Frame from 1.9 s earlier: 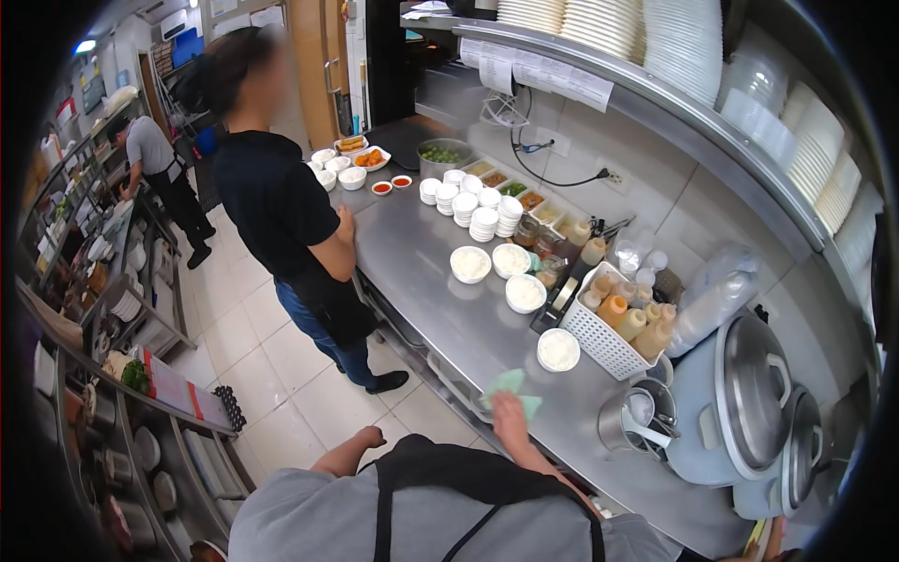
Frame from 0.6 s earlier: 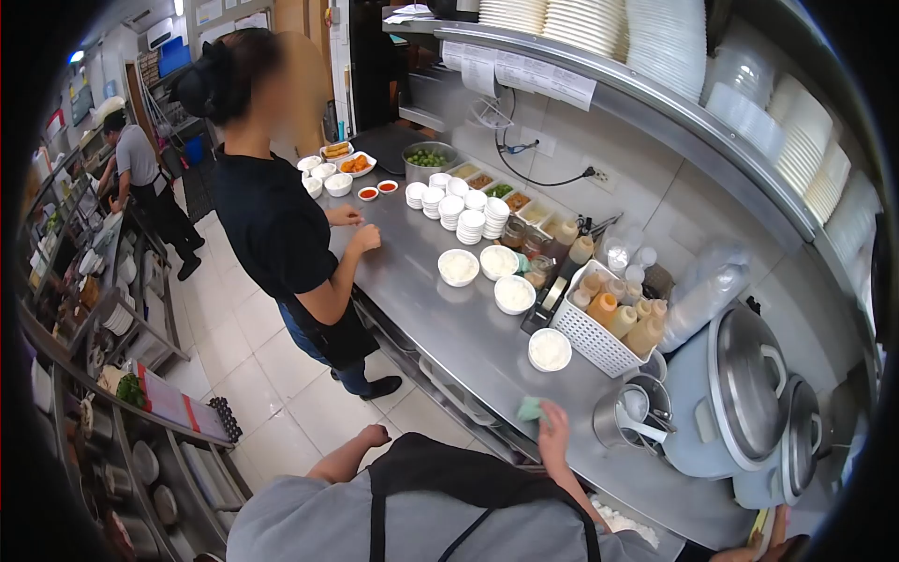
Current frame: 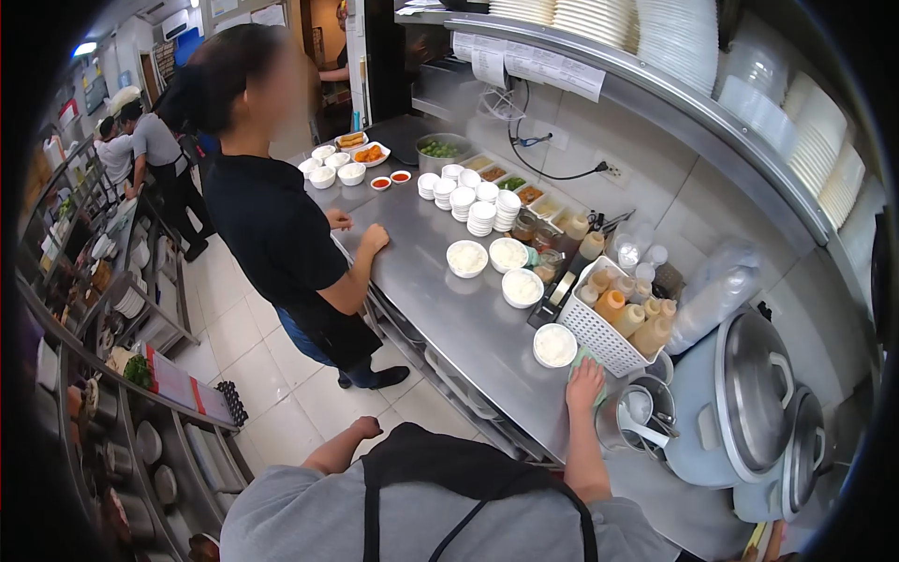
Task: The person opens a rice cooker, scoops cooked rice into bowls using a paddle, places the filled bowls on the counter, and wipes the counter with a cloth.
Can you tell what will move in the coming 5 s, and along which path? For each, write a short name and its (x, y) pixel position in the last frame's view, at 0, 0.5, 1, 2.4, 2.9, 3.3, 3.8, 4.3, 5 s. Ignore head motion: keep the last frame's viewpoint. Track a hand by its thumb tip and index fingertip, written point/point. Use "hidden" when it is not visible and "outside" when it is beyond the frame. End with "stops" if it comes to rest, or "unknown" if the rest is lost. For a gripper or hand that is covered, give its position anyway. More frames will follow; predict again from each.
green cleaning cloth: (584, 368) (579, 384) (547, 410) (586, 389) (575, 398) (569, 394) (477, 385) (572, 371) (587, 373)
white bowl of rice: (555, 346) (555, 346) (555, 346) (481, 282) stops
left hand: (383, 434)/(375, 430) (385, 437)/(377, 434) (392, 433)/(383, 430) (358, 458)/(350, 457) (378, 443)/(371, 440) (379, 436)/(372, 433) (378, 442)/(372, 440) (385, 437)/(378, 435) (385, 436)/(378, 432)
right hand: (575, 371)/(586, 359) (568, 389)/(577, 376) (557, 420)/(553, 411) (486, 289)/(488, 279) (564, 368)/(566, 360) (587, 384)/(593, 377) (496, 383)/(488, 377) (567, 367)/(569, 368) (590, 370)/(591, 369)

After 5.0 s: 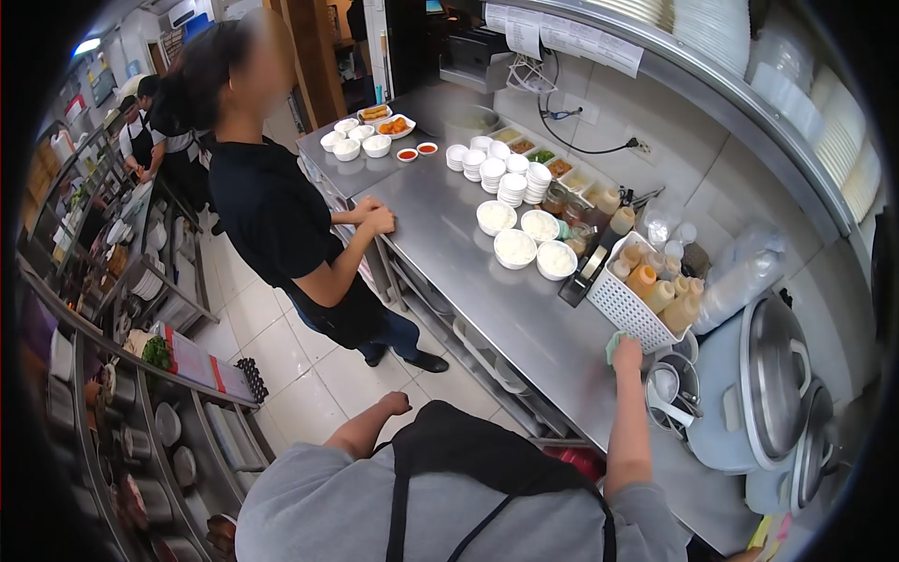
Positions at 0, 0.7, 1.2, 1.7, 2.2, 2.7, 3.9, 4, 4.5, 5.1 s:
green cleaning cloth: (617, 348) (552, 402) (531, 386) (574, 358) (570, 376) hidden hidden hidden hidden hidden
left hand: (411, 411)/(404, 407) (407, 412)/(400, 409) (386, 445)/(377, 443) (372, 485)/(366, 487) (384, 491)/(381, 495) (387, 508)/(383, 507) outside outside (291, 526)/(294, 529) (273, 483)/(273, 485)
right hand: (620, 346)/(620, 344) (565, 398)/(569, 390) (543, 377)/(543, 371) (566, 337)/(568, 319) (430, 427)/(415, 412) (368, 472)/(371, 465) (264, 537)/(241, 536) (266, 529)/(243, 527) (268, 445)/(262, 440) (267, 415)/(267, 407)

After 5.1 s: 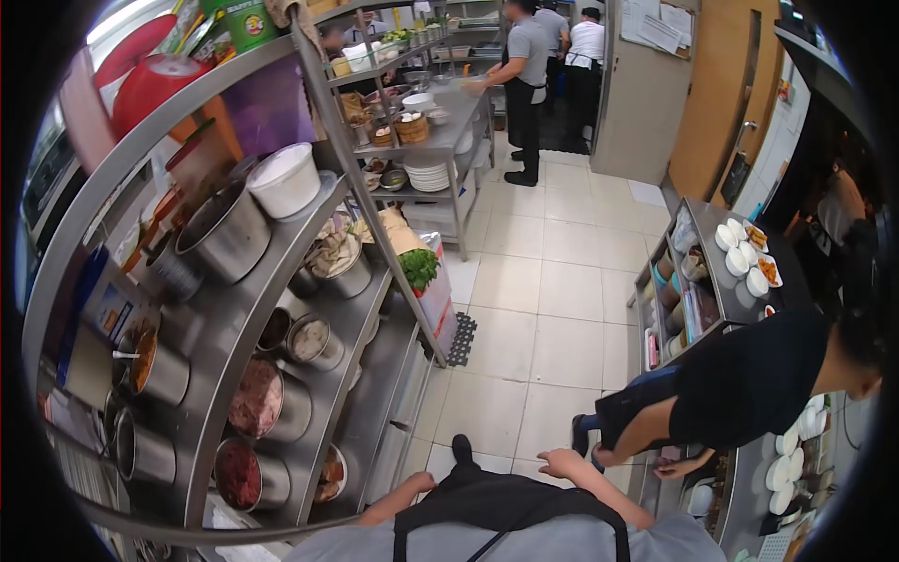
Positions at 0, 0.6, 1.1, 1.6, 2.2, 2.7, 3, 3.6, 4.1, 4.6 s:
left hand: (439, 487)/(432, 483) (445, 383)/(441, 384) (509, 304)/(496, 279) (584, 230)/(580, 217) (631, 228)/(631, 244) (618, 207)/(620, 220) (618, 173)/(617, 184) (621, 162)/(615, 170) (648, 165)/(651, 172) (666, 173)/(670, 182)
right hand: (540, 470)/(540, 457) (526, 378)/(527, 368) (581, 323)/(587, 306) (571, 248)/(566, 238) (613, 217)/(606, 220) (605, 181)/(600, 190) (600, 155)/(595, 164) (609, 153)/(604, 164) (645, 167)/(640, 174) (690, 208)/(706, 210)

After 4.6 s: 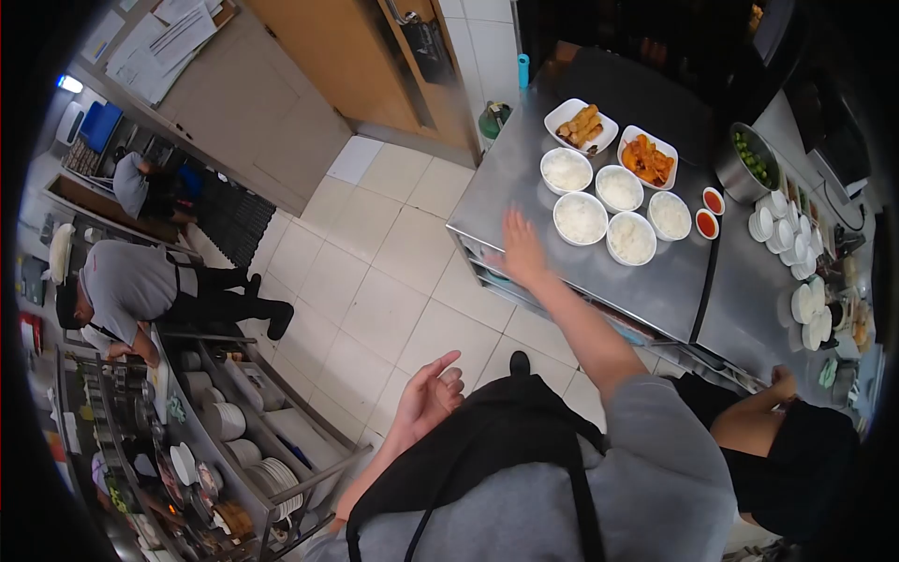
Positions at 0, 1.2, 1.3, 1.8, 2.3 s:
left hand: (438, 363)/(458, 357) (423, 333)/(441, 330) (427, 329)/(441, 322) (467, 345)/(461, 313) (370, 322)/(360, 311)
right hand: (488, 260)/(507, 220) (432, 347)/(422, 333) (432, 344)/(426, 342) (410, 300)/(393, 314) (372, 301)/(332, 285)

